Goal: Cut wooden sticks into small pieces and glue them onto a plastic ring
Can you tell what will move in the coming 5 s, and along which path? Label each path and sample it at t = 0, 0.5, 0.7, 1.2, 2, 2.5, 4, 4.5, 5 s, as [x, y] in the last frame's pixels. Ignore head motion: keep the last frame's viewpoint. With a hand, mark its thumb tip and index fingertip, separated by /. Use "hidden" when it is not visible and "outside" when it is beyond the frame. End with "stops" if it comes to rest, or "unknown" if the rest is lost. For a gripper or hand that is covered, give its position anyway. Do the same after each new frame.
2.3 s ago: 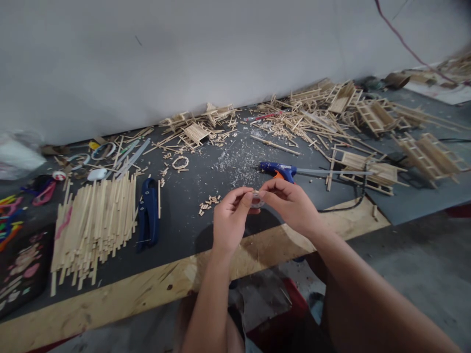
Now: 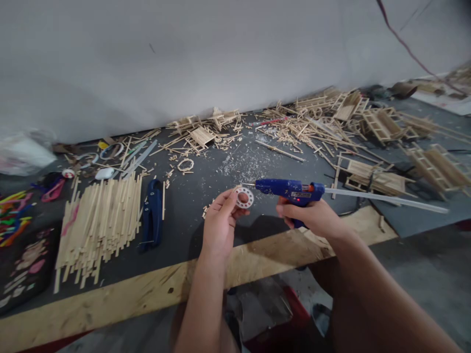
white perforated plastic ring: [244, 198] [244, 197] [244, 197] [244, 198] [244, 199] [244, 201] [255, 188] [256, 193] [233, 191]
blue hot glue gun: [293, 193] [292, 193] [292, 193] [292, 193] [295, 187] [286, 175] [272, 184] stops
left hand: [237, 194]/[241, 192] [238, 194]/[241, 193] [238, 194]/[242, 192] [238, 194]/[242, 192] [236, 195]/[241, 194] [237, 197]/[241, 195] [247, 184]/[249, 180] [251, 189]/[252, 187] [228, 189]/[231, 187]
right hand: [275, 208]/[280, 211] [276, 210]/[282, 210] [277, 210]/[282, 210] [278, 210]/[282, 212] [280, 205]/[285, 203] [288, 180]/[276, 181] unknown

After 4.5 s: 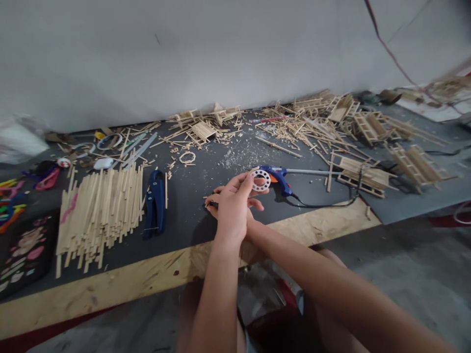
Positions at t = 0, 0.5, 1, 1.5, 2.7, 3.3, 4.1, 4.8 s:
white perforated plastic ring: [260, 179] [239, 177] [233, 175] [212, 175] [224, 187] [231, 190] [240, 187] [243, 192]
small cut wooden piece: hidden hidden hidden [222, 187] [246, 189] [247, 185] stops
left hand: [256, 176]/[256, 175] [235, 175]/[237, 175] [227, 174]/[230, 171] [205, 173]/[207, 171] [215, 182]/[220, 181] [221, 185]/[226, 183] [232, 188]/[234, 181] [235, 189]/[239, 184]

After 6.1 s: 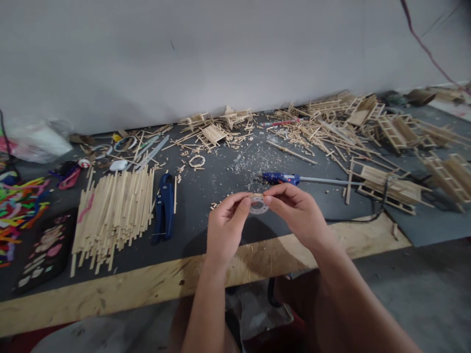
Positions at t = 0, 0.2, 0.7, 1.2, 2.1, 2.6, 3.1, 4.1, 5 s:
left hand: [250, 200]/[253, 196] [250, 199]/[253, 195] [252, 201]/[250, 189] [252, 199]/[251, 188] [255, 203]/[259, 196] [257, 204]/[261, 199] [254, 201]/[258, 198] [253, 198]/[256, 192] [261, 202]/[266, 199]

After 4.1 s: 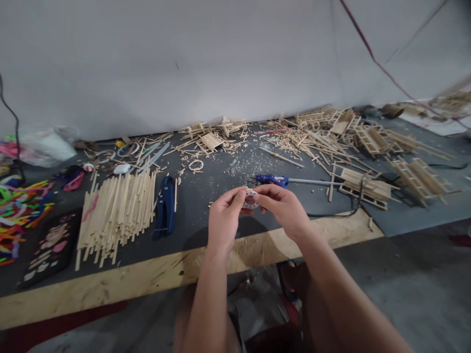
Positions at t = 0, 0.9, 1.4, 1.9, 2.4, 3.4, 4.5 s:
white perforated plastic ring: [250, 199] [256, 202] [254, 198] [254, 198] [253, 197] [255, 197] [269, 193]
left hand: [245, 192]/[248, 188] [252, 196]/[257, 194] [248, 195]/[251, 190] [248, 197]/[246, 188] [246, 197]/[241, 186] [236, 193]/[234, 189] [233, 206]/[232, 210]
right hand: [255, 197]/[252, 194] [260, 196]/[257, 198] [256, 200]/[254, 196] [255, 201]/[254, 197] [255, 201]/[253, 197] [260, 194]/[258, 195] [275, 191]/[274, 189]

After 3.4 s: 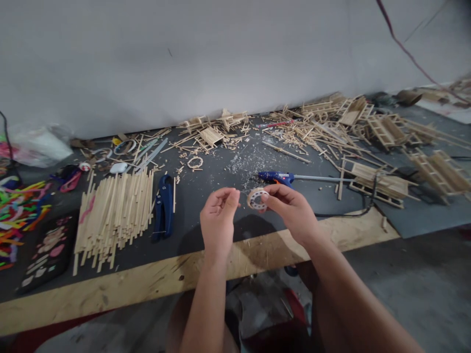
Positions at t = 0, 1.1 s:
white perforated plastic ring: [258, 199] [274, 194]
left hand: [237, 194]/[235, 190] [234, 208]/[233, 212]
right hand: [264, 196]/[261, 196] [280, 192]/[279, 189]

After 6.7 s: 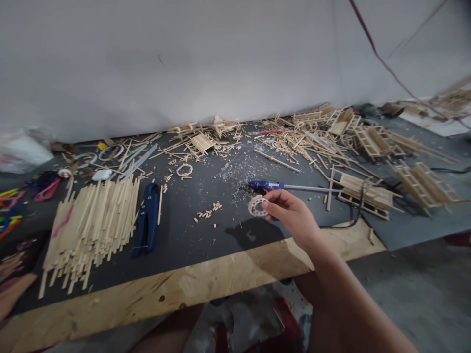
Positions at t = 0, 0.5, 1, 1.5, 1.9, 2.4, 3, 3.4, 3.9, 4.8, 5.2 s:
white perforated plastic ring: [258, 206] [259, 206] [251, 214] [243, 212] [221, 207] [217, 207] [231, 209] [232, 209] [234, 210] stops
blue hot glue gun: [268, 186] [268, 186] [268, 186] [268, 186] [271, 193] [274, 190] [284, 198] [279, 204] [280, 204] stops
right hand: [265, 203]/[265, 202] [265, 204]/[265, 202] [254, 211]/[254, 210] [248, 211]/[247, 205] [288, 195]/[291, 197] [274, 205]/[276, 200] [273, 214]/[270, 207] [264, 219]/[268, 220] [261, 218]/[270, 219] [264, 219]/[271, 219] [265, 219]/[272, 221]

